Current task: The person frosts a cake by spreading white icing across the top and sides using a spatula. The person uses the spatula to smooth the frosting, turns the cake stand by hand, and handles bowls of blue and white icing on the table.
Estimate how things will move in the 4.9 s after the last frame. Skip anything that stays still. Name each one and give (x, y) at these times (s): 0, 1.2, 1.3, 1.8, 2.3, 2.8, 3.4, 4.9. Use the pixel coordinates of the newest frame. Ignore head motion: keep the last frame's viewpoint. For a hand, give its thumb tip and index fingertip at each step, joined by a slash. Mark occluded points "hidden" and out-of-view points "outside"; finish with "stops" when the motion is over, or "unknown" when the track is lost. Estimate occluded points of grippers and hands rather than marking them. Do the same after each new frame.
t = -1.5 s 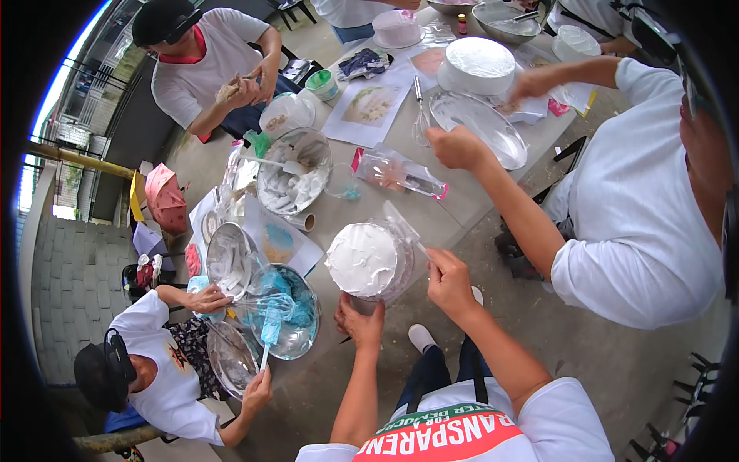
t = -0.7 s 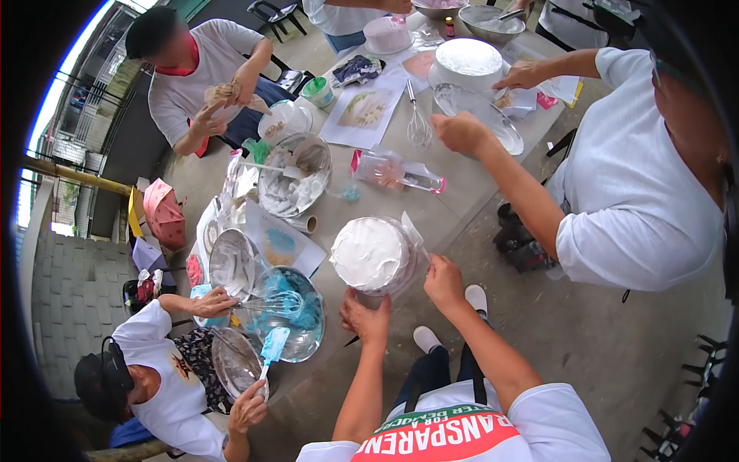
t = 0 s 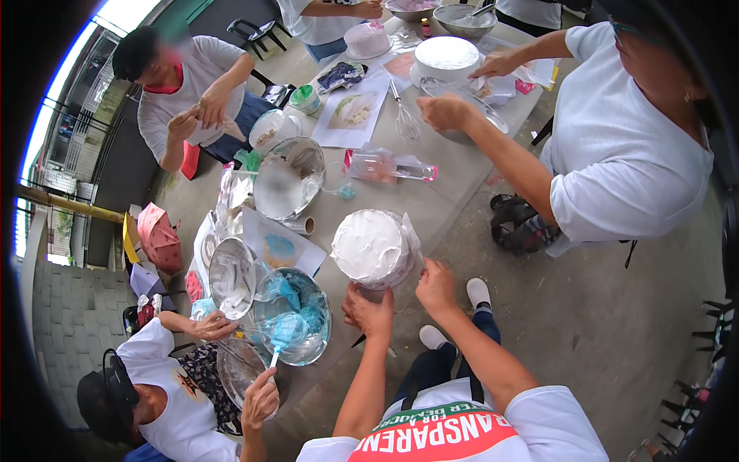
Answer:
clear spatula with white handle: (413, 243) (418, 217) (412, 215) (374, 216) (392, 223) (389, 231) (402, 240) (416, 258)
white frosted cake on turntable stand: (374, 249) (373, 249) (376, 249) (367, 261) (365, 265) (368, 264) (368, 262) (364, 258)
left hand: (389, 292)/(351, 284) (361, 293)/(335, 274) (360, 292)/(334, 273) (390, 315)/(357, 310) (391, 316)/(359, 323) (388, 309)/(351, 313) (385, 309)/(347, 305) (387, 314)/(357, 297)
right hand: (428, 272)/(425, 259) (434, 247)/(428, 237) (430, 243)/(424, 234) (403, 226)/(394, 219) (423, 237)/(414, 230) (420, 253)/(411, 244) (422, 270)/(418, 259) (419, 292)/(420, 276)

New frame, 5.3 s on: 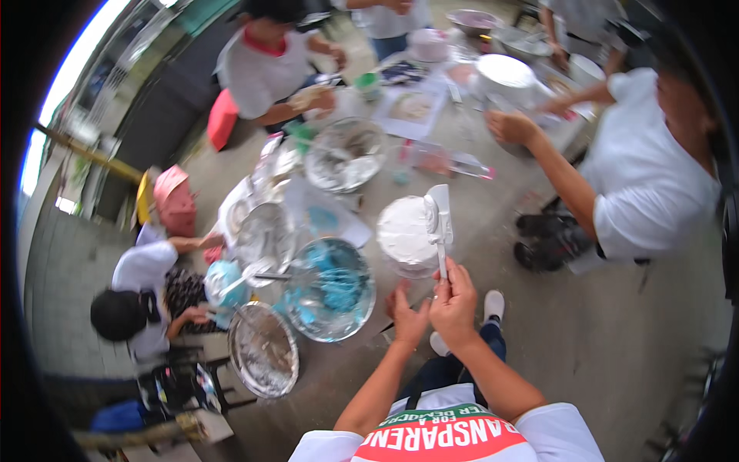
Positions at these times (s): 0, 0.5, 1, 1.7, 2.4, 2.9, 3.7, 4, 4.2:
clear spatula with white handle: (440, 231) (284, 220) (314, 213) (471, 209) (423, 205) (464, 236) (462, 225) (453, 232) (463, 222)
white frosted cake on turntable stand: (410, 236) (410, 236) (410, 236) (417, 237) (426, 250) (423, 254) (422, 255) (420, 256) (417, 259)
left hand: (428, 302)/(405, 281) (431, 328)/(412, 313) (428, 320)/(410, 305) (395, 283)/(373, 261) (433, 317)/(407, 303) (426, 313)/(400, 307) (418, 307)/(408, 304) stops
right hand: (440, 281)/(438, 259) (317, 206)/(303, 209) (343, 196)/(334, 197) (480, 234)/(477, 232) (450, 218)/(446, 216) (487, 261)/(480, 255) (481, 256)/(473, 242) (477, 257)/(468, 245) (488, 258)/(480, 243)

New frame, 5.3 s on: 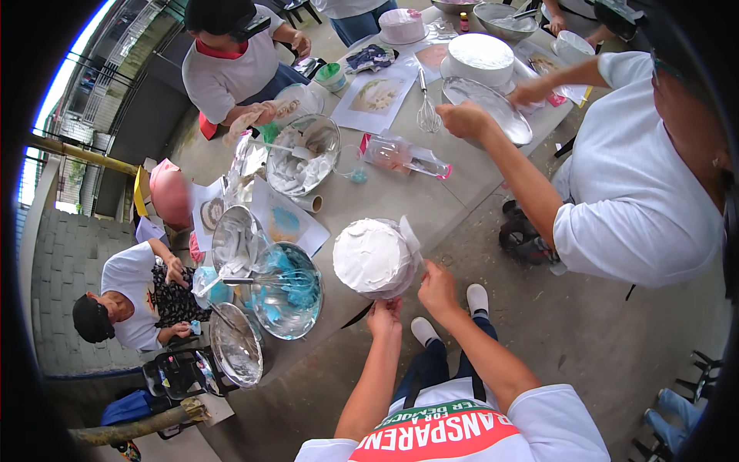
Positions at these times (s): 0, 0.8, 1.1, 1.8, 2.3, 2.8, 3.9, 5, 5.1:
clear spatula with white handle: (413, 244) (408, 237) (418, 237) (415, 231) (423, 238) (408, 220) (398, 235) (406, 244) (399, 239)
left hand: (383, 296)/(383, 294) (381, 294)/(385, 291) (387, 289)/(388, 290) (384, 289)/(388, 288) (388, 285)/(391, 285) (402, 279)/(405, 279) (382, 292)/(384, 293) (389, 286)/(393, 286) (389, 286)/(392, 286)
right hand: (429, 276)/(424, 261) (426, 265)/(421, 251) (432, 273)/(428, 257) (431, 262)/(427, 246) (439, 272)/(432, 257) (432, 244)/(423, 232) (421, 267)/(414, 252) (418, 278)/(415, 263) (417, 284)/(414, 266)

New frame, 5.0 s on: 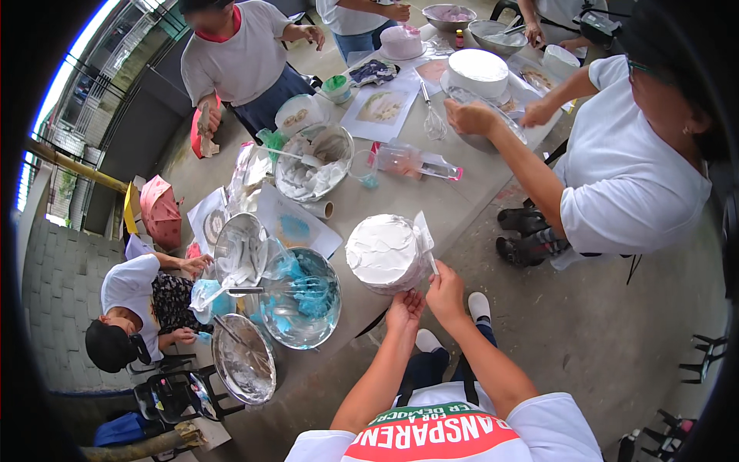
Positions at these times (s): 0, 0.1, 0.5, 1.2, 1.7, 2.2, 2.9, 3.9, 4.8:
clear spatula with white handle: (426, 243) (423, 235) (433, 252) (263, 219) (278, 229) (273, 219) (383, 104) (417, 218) (414, 231)
left hand: (404, 290)/(408, 290) (404, 290)/(408, 290) (409, 288)/(412, 288) (405, 319)/(409, 314) (400, 315)/(405, 311) (407, 320)/(412, 316) (383, 338)/(391, 333) (373, 301)/(352, 286) (401, 305)/(385, 304)
right hand: (440, 276)/(436, 261) (442, 279)/(438, 262) (442, 284)/(441, 271) (297, 206)/(279, 209) (302, 210)/(289, 214) (297, 208)/(293, 212) (371, 131)/(367, 121) (439, 240)/(439, 240) (442, 253)/(433, 239)

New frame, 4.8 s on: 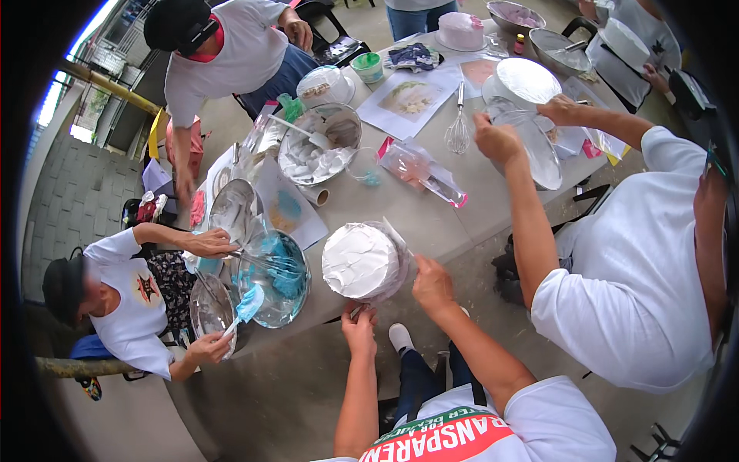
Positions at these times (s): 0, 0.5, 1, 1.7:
clear spatula with white handle: (400, 243) (399, 226) (404, 233) (411, 247)

